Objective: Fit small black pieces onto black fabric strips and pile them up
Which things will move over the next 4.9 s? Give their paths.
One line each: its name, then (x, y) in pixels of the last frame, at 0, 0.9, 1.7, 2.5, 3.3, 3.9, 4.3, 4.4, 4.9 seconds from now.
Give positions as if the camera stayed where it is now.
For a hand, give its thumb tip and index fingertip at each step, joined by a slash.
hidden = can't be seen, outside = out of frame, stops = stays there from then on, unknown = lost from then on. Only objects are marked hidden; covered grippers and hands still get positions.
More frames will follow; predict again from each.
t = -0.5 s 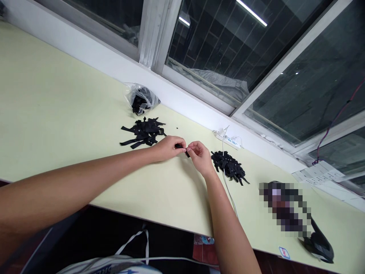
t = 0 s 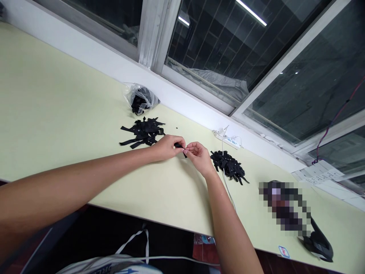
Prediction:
left hand: (183, 151)/(185, 150) (182, 145)/(183, 145) (164, 132)/(164, 135) (184, 141)/(180, 147) (178, 150)/(184, 153) (177, 150)/(183, 153) (178, 149)/(179, 153) (178, 150)/(178, 153) (179, 147)/(178, 149)
right hand: (184, 151)/(188, 148) (233, 162)/(233, 161) (204, 149)/(203, 147) (184, 146)/(183, 148) (183, 152)/(178, 153) (182, 153)/(176, 153) (183, 151)/(179, 154) (183, 151)/(179, 154) (189, 151)/(186, 152)

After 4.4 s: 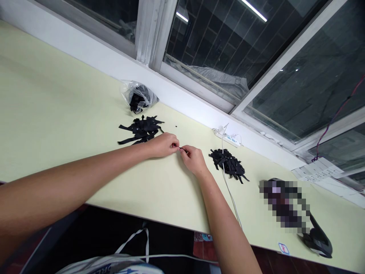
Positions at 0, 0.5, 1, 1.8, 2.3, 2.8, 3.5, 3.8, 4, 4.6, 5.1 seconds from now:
black fabric strip: (181, 148) (183, 148) (187, 146) stops
left hand: (178, 148)/(178, 152) (178, 145)/(177, 148) (176, 147)/(178, 145) (185, 147)/(185, 147) (184, 147)/(183, 146) stops
right hand: (182, 150)/(178, 152) (189, 149)/(186, 150) (191, 147)/(189, 149) (186, 147)/(183, 147) (185, 147)/(183, 146) (185, 146)/(182, 145) (186, 145)/(184, 146) stops

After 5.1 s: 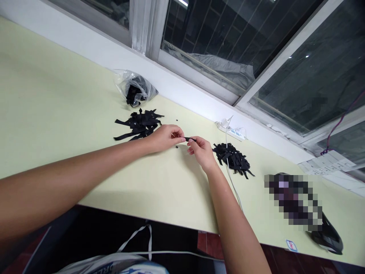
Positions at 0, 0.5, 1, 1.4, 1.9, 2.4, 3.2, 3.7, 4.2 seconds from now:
black fabric strip: (188, 139) (185, 136) (184, 138) (183, 138) (180, 136) (180, 136) (185, 139) (188, 139) (190, 139)

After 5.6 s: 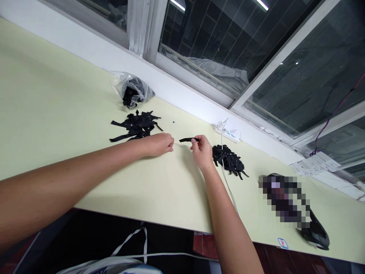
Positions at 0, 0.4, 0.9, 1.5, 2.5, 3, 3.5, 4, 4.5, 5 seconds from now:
black fabric strip: (189, 139) (189, 140) (180, 148) (181, 145) (181, 143) (187, 137) (195, 140) (194, 135) (185, 136) (184, 139)
left hand: (172, 150)/(169, 151) (174, 142)/(172, 141) (181, 146)/(181, 144) (183, 140)/(181, 138) (185, 139)/(181, 137) (182, 132)/(183, 132) (188, 141)/(195, 141) (186, 131)/(187, 130) (190, 134)/(185, 131) (189, 135)/(187, 133)
right hand: (193, 139)/(194, 140) (192, 140)/(192, 141) (182, 146)/(183, 147) (184, 144)/(186, 144) (184, 142)/(185, 142) (193, 141)/(188, 139) (197, 144)/(193, 142) (199, 141)/(195, 137) (190, 138)/(188, 138) (191, 138)/(188, 138)

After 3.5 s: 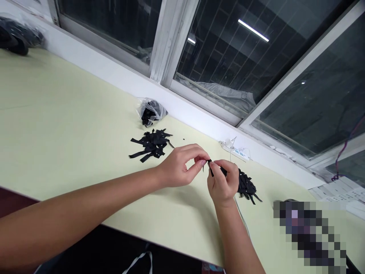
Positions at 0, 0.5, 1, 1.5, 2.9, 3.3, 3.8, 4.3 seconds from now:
black fabric strip: (210, 162) (209, 157) (198, 156) (197, 158) (229, 159) (251, 175) hidden hidden
left hand: (204, 163)/(210, 164) (201, 152)/(202, 152) (203, 155)/(199, 151) (203, 155)/(200, 152) (194, 158)/(193, 158) (191, 160)/(191, 160) (171, 139)/(173, 141) (177, 142)/(177, 145)
right hand: (211, 165)/(208, 163) (212, 162)/(209, 158) (204, 158)/(201, 158) (204, 158)/(201, 157) (233, 159)/(235, 159) (247, 178)/(249, 175) (244, 164)/(248, 161) (205, 159)/(204, 155)

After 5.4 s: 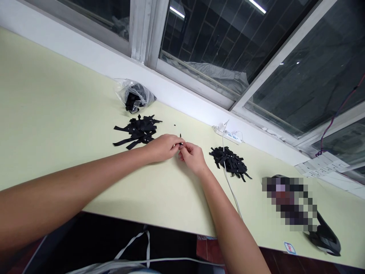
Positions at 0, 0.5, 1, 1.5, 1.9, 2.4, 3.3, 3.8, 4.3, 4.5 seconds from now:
right hand: (181, 147)/(179, 152) (184, 143)/(182, 148) (184, 145)/(185, 149) (181, 148)/(179, 150) (180, 147)/(178, 150) (179, 148)/(178, 151) (182, 150)/(183, 151) (184, 148)/(181, 149) (186, 143)/(185, 144) (187, 143)/(186, 143)

